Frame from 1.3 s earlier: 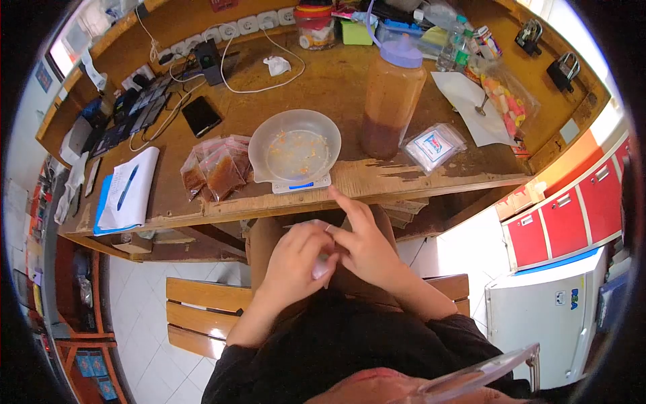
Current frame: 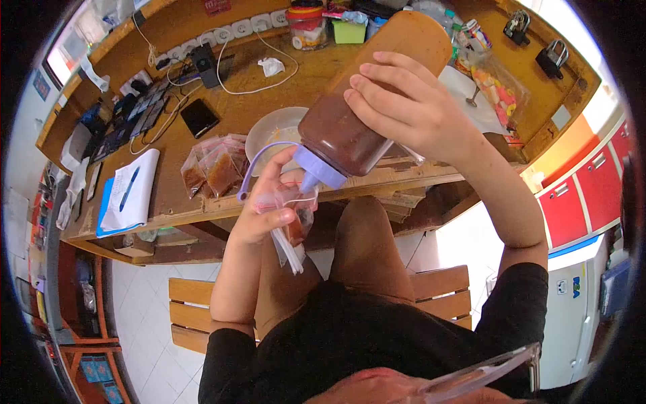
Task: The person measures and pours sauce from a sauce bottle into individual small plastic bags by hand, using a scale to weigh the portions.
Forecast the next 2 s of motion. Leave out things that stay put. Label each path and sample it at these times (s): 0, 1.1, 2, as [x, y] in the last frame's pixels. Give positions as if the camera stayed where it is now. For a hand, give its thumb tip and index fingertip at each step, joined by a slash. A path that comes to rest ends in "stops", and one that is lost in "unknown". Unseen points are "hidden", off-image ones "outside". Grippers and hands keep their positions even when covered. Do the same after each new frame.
small plastic sauce bag: [297, 215] [270, 160] [262, 157]
bunch of empty small plastic bags: [286, 245] [259, 182] [253, 229]
left hand: [289, 215]/[295, 144] [276, 157]/[252, 133] [259, 213]/[234, 194]
right hand: [377, 113]/[355, 94] [366, 100]/[394, 70] [294, 144]/[293, 128]

